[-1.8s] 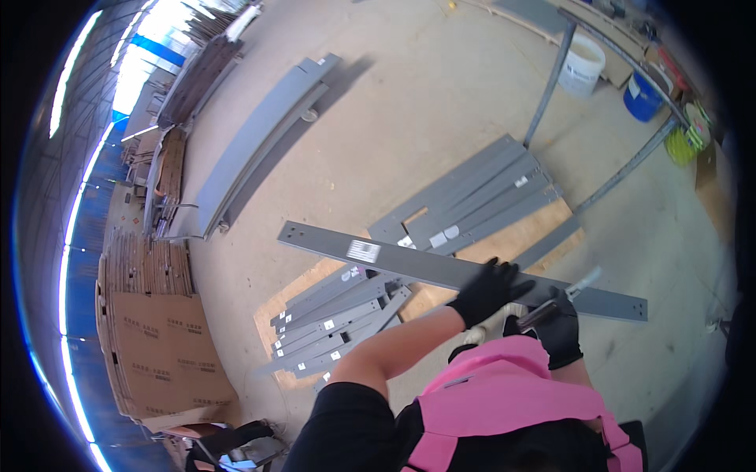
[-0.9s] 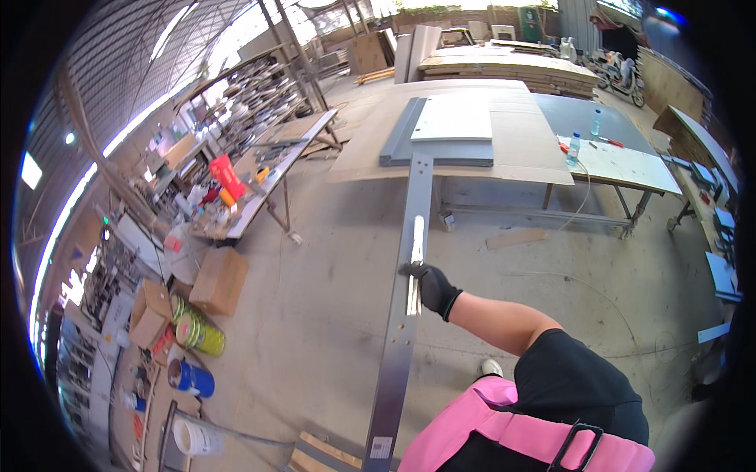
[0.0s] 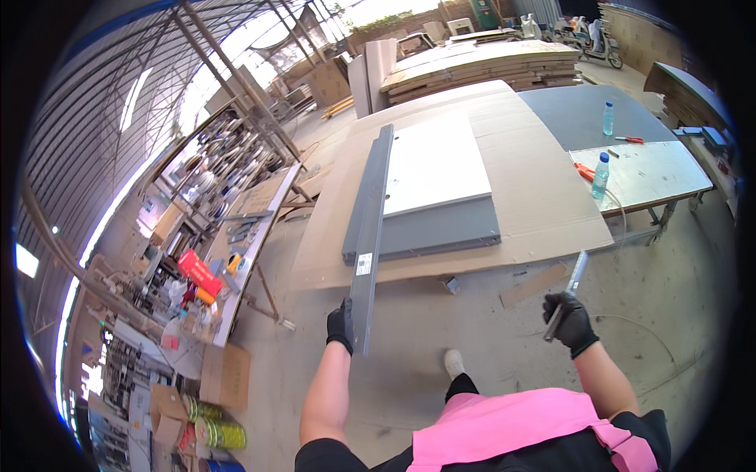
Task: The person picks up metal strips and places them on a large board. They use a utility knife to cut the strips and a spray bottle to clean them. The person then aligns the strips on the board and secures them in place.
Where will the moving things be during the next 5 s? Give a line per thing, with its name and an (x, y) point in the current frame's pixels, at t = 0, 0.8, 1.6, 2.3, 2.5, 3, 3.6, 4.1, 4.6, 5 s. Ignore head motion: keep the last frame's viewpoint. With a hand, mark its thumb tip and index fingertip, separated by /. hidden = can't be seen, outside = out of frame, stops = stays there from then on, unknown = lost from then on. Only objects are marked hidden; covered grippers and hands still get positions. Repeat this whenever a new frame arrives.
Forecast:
long gray strip with barcode label: (374, 206) (369, 185) (370, 141) (525, 93) (586, 80) (617, 114) (617, 140) hidden hidden hidden
metal utility knife: (566, 297) (533, 231) (424, 187) (614, 255) (644, 251) (714, 330) (677, 368) (589, 452) (419, 453) (402, 426)
left hand: (347, 299)/(355, 317) (347, 241)/(355, 258) (356, 242)/(361, 253) (505, 167)/(504, 180) (582, 144)/(583, 157) (643, 155)/(646, 172) (646, 205)/(639, 201) (638, 305)/(633, 306) (622, 403)/(621, 406) outside
right hand: (564, 293)/(553, 297) (536, 225)/(529, 228) (427, 197)/(415, 203) (611, 251)/(600, 251) (642, 251)/(633, 249) (714, 326)/(710, 325) (679, 362)/(675, 360) (596, 439)/(589, 436) (432, 451)/(432, 447) (420, 423)/(422, 419)

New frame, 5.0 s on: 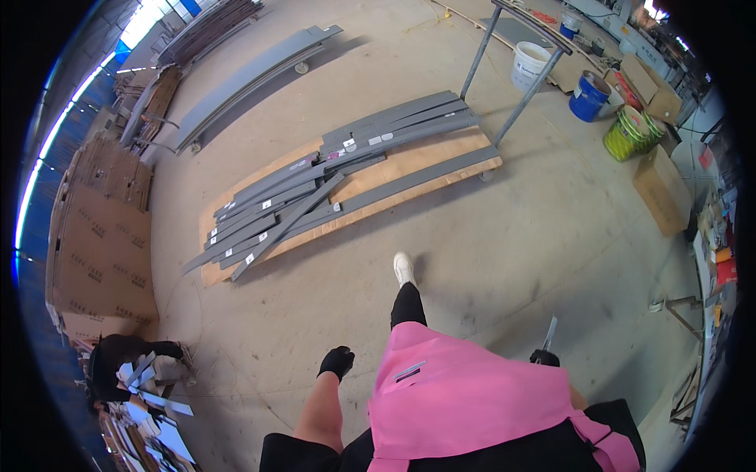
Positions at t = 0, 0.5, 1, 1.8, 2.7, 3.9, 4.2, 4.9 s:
metal utility knife: (547, 343) (481, 214) (456, 176) (460, 211) (419, 125) (420, 57) (405, 45) (486, 146)
shorter gray strip with barcode label: (413, 120) (413, 120) (413, 120) (423, 120) (397, 122) (386, 63) (434, 41) (514, 141)
long gray strip with two pale stickers: (360, 150) (360, 150) (369, 152) (394, 152) (394, 152) hidden hidden hidden
left hand: (350, 355)/(348, 353) (357, 195)/(355, 195) (379, 151)/(377, 146) (400, 135)/(399, 127) (381, 140)/(394, 129) (288, 77)/(276, 59) (350, 109)/(341, 75) (416, 177)/(420, 144)
right hand: (534, 356)/(533, 359) (479, 219)/(472, 225) (457, 181)/(450, 184) (459, 212)/(451, 218) (418, 128)/(413, 133) (415, 63)/(411, 63) (389, 56)/(388, 58) (455, 159)/(470, 168)

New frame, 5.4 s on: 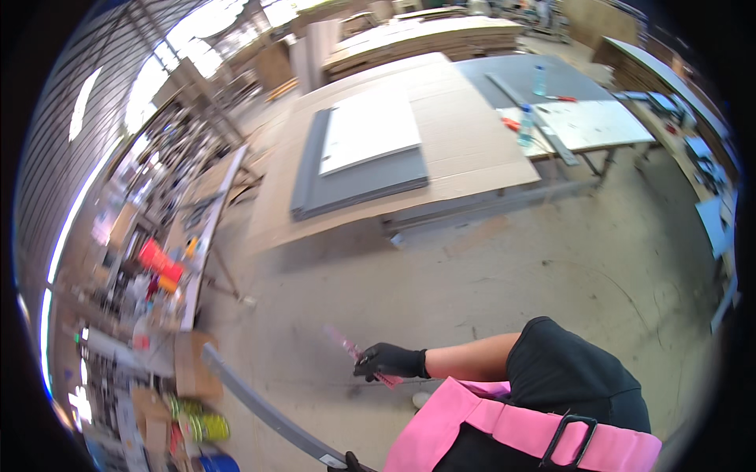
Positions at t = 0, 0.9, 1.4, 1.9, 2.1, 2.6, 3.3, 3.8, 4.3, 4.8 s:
long gray strip with barcode label: (530, 116) (530, 116) (530, 116) (530, 116) (532, 109) (531, 90) stops
metal utility knife: (360, 356) (412, 178) (394, 166) stops
shorter gray strip with barcode label: (269, 414) (287, 227) (321, 273) (411, 318) (481, 354) (508, 375) (466, 278) (446, 297) (484, 397) (466, 393)
orange air blow gun: (510, 124) (510, 124) (510, 124) (510, 124) (510, 124) (510, 124) (541, 93) (534, 94) (481, 164) (519, 224)
left hand: (351, 450)/(337, 463) (336, 272)/(327, 277) (374, 291)/(376, 302) (423, 318)/(439, 327) (438, 344)/(457, 351) (525, 362)/(535, 363) (486, 273)/(503, 285) (478, 294)/(490, 305) (529, 375)/(538, 380) (549, 366)/(547, 397)
right hand: (357, 372)/(360, 375) (416, 192)/(417, 180) (452, 183)/(445, 176) (562, 156)/(560, 155) (549, 150)/(547, 146) (519, 134)/(517, 130) (539, 115)/(538, 116) (533, 124)/(527, 134) (470, 190)/(474, 195) (506, 239)/(499, 246)

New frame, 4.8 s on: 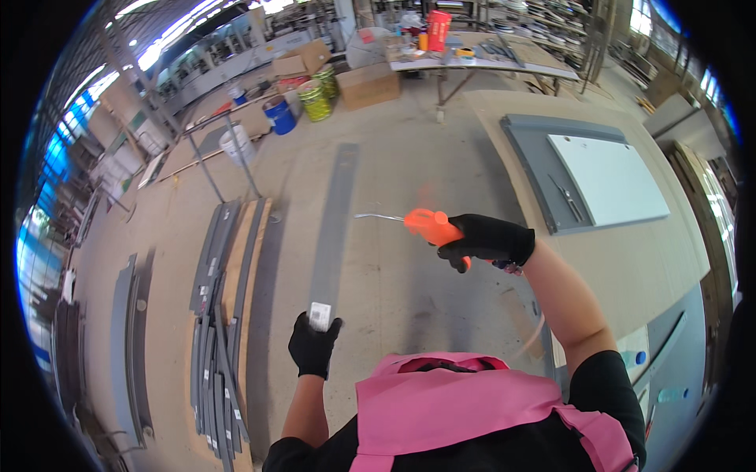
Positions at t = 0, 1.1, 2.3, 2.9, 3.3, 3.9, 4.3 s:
shorter gray strip with barcode label: (332, 242) (284, 211) (327, 197) (315, 220) (341, 212) (300, 214) (349, 227)
orange air blow gun: (435, 228) (401, 283) (472, 295) (459, 238) (507, 103) (427, 362) (442, 161)
left hand: (340, 324)/(312, 318) (305, 253)/(311, 264) (315, 294)/(326, 300) (331, 294)/(341, 312) (344, 317)/(349, 344) (328, 260)/(323, 272) (332, 279)/(376, 309)
right hand: (447, 252)/(446, 251) (439, 287)/(434, 269) (495, 293)/(490, 276) (474, 266)/(475, 238) (511, 138)/(521, 114) (483, 330)/(470, 304) (455, 194)/(441, 164)

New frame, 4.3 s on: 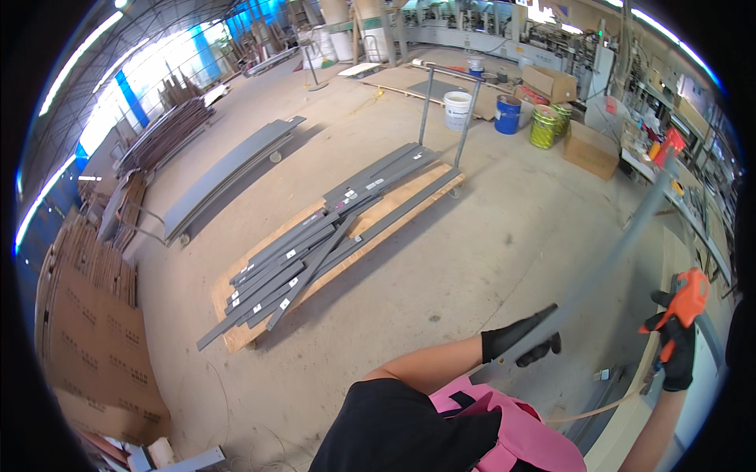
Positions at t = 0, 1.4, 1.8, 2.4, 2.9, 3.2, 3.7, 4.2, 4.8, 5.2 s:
shorter gray strip with barcode label: (594, 280) (583, 270) (590, 254) (591, 221) (572, 195) (575, 210) (574, 224) (565, 242) (539, 234) (525, 284)
orange air blow gun: (688, 299) (660, 345) (664, 337) (604, 384) (584, 391) (634, 347) (589, 386) (676, 341) (594, 374) (569, 442)
left hand: (551, 305)/(553, 352) (514, 327)/(513, 310) (531, 313)/(533, 302) (540, 299)/(544, 287) (537, 283)/(542, 271) (538, 292)/(540, 282) (524, 307)/(525, 295) (516, 307)/(514, 297) (518, 271)/(535, 290) (517, 285)/(534, 298)
right hand: (673, 322)/(673, 294) (646, 352)/(652, 344) (641, 363)/(645, 359) (620, 389)/(621, 386) (603, 393)/(604, 389) (629, 366)/(629, 370) (608, 379)/(609, 374) (660, 354)/(659, 355) (580, 394)/(582, 396) (552, 455)/(553, 449)

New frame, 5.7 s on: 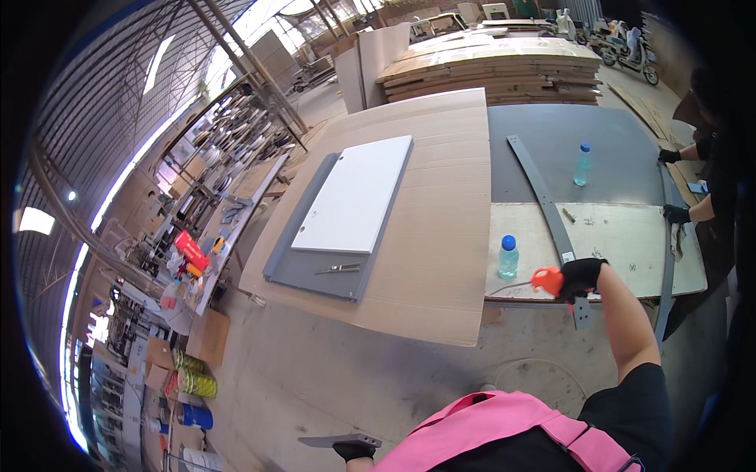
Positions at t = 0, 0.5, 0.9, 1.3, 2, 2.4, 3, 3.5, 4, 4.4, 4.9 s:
shorter gray strip with barcode label: (337, 441) (309, 436) (257, 352) (495, 356) (621, 346) (626, 314) (683, 308) (628, 337) (585, 392) (607, 344) (595, 367)
orange air blow gun: (548, 281) (562, 213) (585, 216) stops
left hand: (332, 444)/(345, 444) (307, 428)/(323, 427) (295, 403)/(310, 403) (399, 394)/(398, 394) (538, 374)/(534, 369) (562, 359)/(551, 360) (488, 413)/(462, 403) (566, 398)/(576, 360) (554, 407)/(579, 373) (409, 377)/(396, 353) (519, 357)/(545, 316)
right hand: (563, 303)/(568, 303) (571, 235)/(575, 207) (491, 270)/(483, 254) (480, 376)/(467, 350) (662, 346)/(648, 319) (665, 306)/(648, 285) (697, 292)/(675, 271) (678, 304)/(661, 286) (605, 379)/(604, 373) (642, 349)/(641, 345) (659, 393)/(622, 372)

